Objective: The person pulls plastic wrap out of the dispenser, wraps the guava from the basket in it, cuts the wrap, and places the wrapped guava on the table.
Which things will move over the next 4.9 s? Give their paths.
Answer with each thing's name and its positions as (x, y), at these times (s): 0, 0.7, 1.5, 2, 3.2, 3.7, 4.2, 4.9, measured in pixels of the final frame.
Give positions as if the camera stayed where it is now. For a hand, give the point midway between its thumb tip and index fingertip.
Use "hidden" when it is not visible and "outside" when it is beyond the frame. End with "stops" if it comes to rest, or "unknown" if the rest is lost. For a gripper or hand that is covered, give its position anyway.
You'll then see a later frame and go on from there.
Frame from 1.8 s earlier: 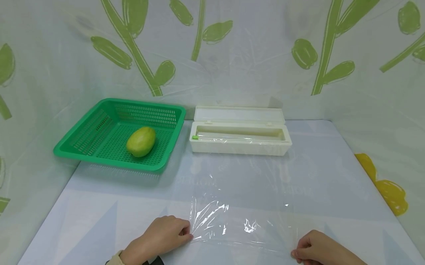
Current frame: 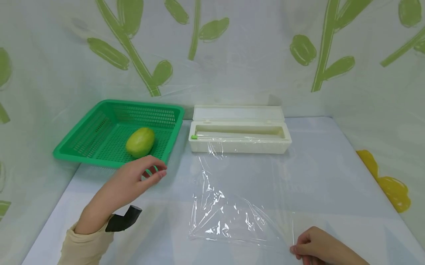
green guava: (140, 142) (140, 142) (140, 142) (140, 142) (144, 142) (145, 138) (150, 130) (158, 122)
left hand: (164, 175) (157, 137) (157, 123) (149, 122) (146, 136) (148, 128) (152, 119) (161, 114)

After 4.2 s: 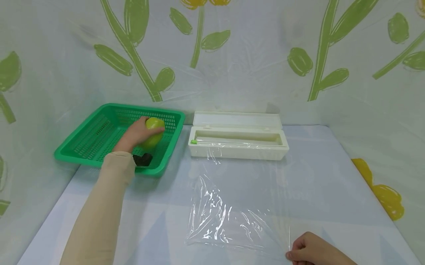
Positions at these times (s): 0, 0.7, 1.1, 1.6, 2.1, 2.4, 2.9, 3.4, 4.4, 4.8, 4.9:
green guava: (152, 133) (160, 126) (172, 125) (196, 136) (215, 152) (223, 159) (236, 172) (244, 179) stops
left hand: (154, 123) (163, 118) (176, 119) (200, 133) (219, 150) (228, 157) (241, 172) (250, 182) (243, 181) stops

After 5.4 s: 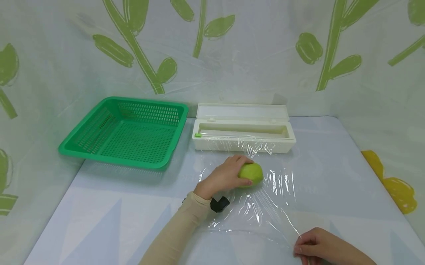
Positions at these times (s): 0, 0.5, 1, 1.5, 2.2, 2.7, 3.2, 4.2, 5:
green guava: (250, 174) (249, 175) (249, 175) (250, 175) (250, 175) (249, 175) (246, 175) (241, 175) (239, 175)
clear plastic wrap sheet: (246, 195) (246, 194) (245, 194) (244, 194) (241, 194) (239, 191) (239, 186) (237, 182) (235, 182)
left hand: (252, 174) (252, 174) (252, 174) (252, 174) (253, 175) (253, 170) (249, 166) (241, 167) (240, 163)
right hand: (299, 256) (297, 254) (294, 243) (279, 230) (262, 208) (252, 194) (248, 181) (240, 172) (237, 169)

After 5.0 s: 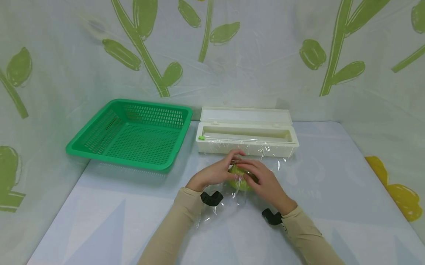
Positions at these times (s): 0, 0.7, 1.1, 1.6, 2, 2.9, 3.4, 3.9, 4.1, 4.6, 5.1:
left hand: (243, 166) (237, 167) (232, 166) (229, 167) (226, 172) (221, 173) (215, 184) (215, 200) (214, 208) (211, 226) (209, 219)

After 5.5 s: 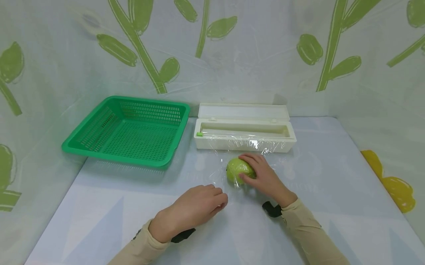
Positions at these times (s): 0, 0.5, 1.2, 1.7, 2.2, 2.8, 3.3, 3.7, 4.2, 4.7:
clear plastic wrap sheet: (236, 174) (240, 168) (243, 164) (242, 162) stops
left hand: (219, 209) (233, 187) (241, 158) (241, 151) (240, 151) (240, 152) (240, 153) (239, 148) (236, 151) (235, 153)

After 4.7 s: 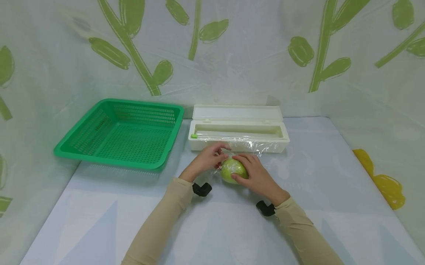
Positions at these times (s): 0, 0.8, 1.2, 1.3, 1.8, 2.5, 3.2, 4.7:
left hand: (229, 154) (227, 155) (226, 153) (227, 155) (226, 158) (224, 160) (223, 158) (219, 161)

